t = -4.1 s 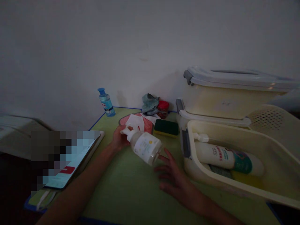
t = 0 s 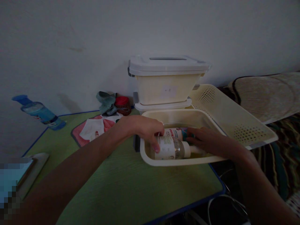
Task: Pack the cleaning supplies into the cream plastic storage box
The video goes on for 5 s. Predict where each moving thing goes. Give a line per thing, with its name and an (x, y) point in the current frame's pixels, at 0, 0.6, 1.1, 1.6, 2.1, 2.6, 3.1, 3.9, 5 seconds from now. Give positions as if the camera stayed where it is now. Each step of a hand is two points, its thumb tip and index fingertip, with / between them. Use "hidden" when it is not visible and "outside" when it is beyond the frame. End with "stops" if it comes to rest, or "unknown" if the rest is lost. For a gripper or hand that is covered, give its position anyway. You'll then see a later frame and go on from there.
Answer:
white box lid with grey handle: (168, 61) (168, 61) (168, 61) (168, 61) (168, 61) (169, 58) (171, 57) (201, 73) (182, 130)
left hand: (156, 149)/(159, 141) (157, 149)/(163, 137) (152, 128)/(153, 113) (147, 126)/(147, 112) (142, 118)/(142, 106) (137, 74)/(130, 61) (140, 66)/(136, 60) (133, 111)/(123, 82) (140, 157)/(138, 140)
right hand: (187, 137)/(185, 137) (193, 125)/(192, 129) (221, 126)/(214, 117) (219, 128)/(210, 120) (225, 111)/(214, 107) (219, 62)/(211, 61) (215, 60)/(210, 58) outside (234, 151)/(239, 139)

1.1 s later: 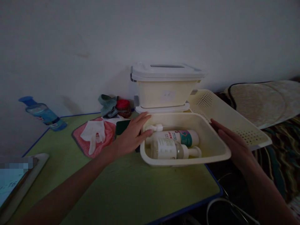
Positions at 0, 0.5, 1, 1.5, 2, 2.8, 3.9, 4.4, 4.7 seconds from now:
white box lid with grey handle: (167, 67) (167, 67) (167, 67) (169, 65) (170, 65) (196, 82) (180, 132) (181, 135) (181, 135)
left hand: (152, 130)/(153, 116) (147, 128)/(147, 114) (143, 120)/(142, 109) (139, 80)/(133, 68) (142, 73)/(138, 67) (136, 113)/(128, 87) (140, 157)/(138, 141) (136, 160)/(139, 141) (141, 155)/(149, 134)
right hand: (217, 129)/(210, 121) (215, 131)/(207, 123) (220, 115)/(210, 111) (213, 71)/(206, 69) (210, 69)/(206, 66) (281, 104)/(281, 87) (228, 153)/(233, 141) (237, 153)/(240, 145) (228, 148)/(217, 134)

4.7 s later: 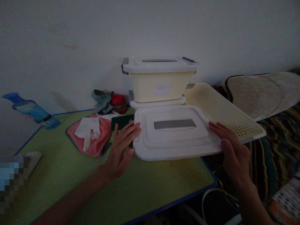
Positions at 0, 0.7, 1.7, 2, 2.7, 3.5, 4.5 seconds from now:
white box lid with grey handle: (175, 128) (171, 130) (167, 135) stops
left hand: (133, 149)/(142, 128) (126, 153)/(137, 134) (127, 140)/(114, 122) (127, 142)/(112, 120) (127, 142)/(107, 118) (127, 142)/(103, 117) (126, 139)/(113, 116)
right hand: (223, 139)/(211, 126) (217, 141)/(207, 130) (209, 143)/(219, 134) (209, 144)/(221, 134) (208, 145)/(222, 135) (209, 146)/(221, 137) (208, 146)/(216, 138)

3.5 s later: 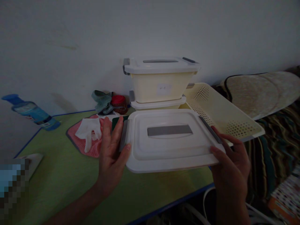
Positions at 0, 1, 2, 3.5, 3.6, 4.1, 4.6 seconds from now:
cream plastic storage box: (158, 106) (158, 106) (158, 106) (188, 100) (188, 103) hidden hidden
cream plastic storage box: (161, 84) (161, 84) (161, 84) outside outside hidden hidden
left hand: (130, 143)/(105, 118) (129, 140)/(115, 117) (127, 108)/(120, 99) (130, 62)/(135, 55) (130, 63)/(134, 57) (115, 90)/(124, 81) (117, 103)/(123, 85)
right hand: (210, 145)/(223, 137) (210, 145)/(217, 137) (206, 106)/(205, 101) (254, 61)/(250, 54) (258, 63)/(255, 56) (290, 88)/(289, 84) outside

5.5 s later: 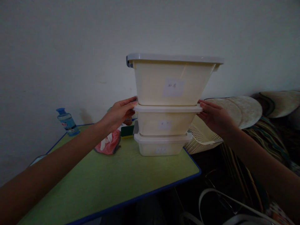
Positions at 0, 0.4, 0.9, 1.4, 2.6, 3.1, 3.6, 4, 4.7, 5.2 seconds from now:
white box lid with grey handle: (163, 139) (161, 130) (159, 122) (157, 117) stops
cream plastic storage box: (162, 148) (160, 138) (157, 128) (156, 122) (156, 117) stops
cream plastic storage box: (166, 121) (164, 114) (160, 107) (159, 103) stops
cream plastic storage box: (172, 81) (169, 79) (164, 78) (161, 77) (162, 78) (160, 80) (160, 80) (160, 80) (163, 75) (167, 76)
left hand: (138, 103)/(140, 98) (140, 99)/(140, 95) (141, 94)/(141, 91) (141, 92)/(141, 89) stops
right hand: (198, 104)/(199, 101) (191, 99)/(191, 96) (183, 95)/(183, 92) (178, 92)/(179, 90) (178, 93)/(177, 91) (178, 90)/(177, 90) (178, 84)/(175, 88) (172, 89)/(174, 92) (177, 85)/(179, 90) (187, 89)/(184, 85)

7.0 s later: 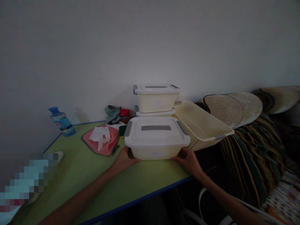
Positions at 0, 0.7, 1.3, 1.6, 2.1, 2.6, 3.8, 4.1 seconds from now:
left hand: (140, 158)/(137, 146) (126, 127)/(128, 123) (137, 126)/(134, 116) (137, 126)/(135, 116) (137, 126)/(134, 116) (137, 127)/(134, 116) (135, 127)/(134, 116) (133, 128)/(133, 116)
right hand: (172, 157)/(173, 149) (184, 125)/(180, 121) (178, 126)/(175, 116) (179, 125)/(175, 116) (179, 125)/(176, 116) (182, 124)/(176, 116) (180, 126)/(177, 117) (180, 126)/(177, 117)

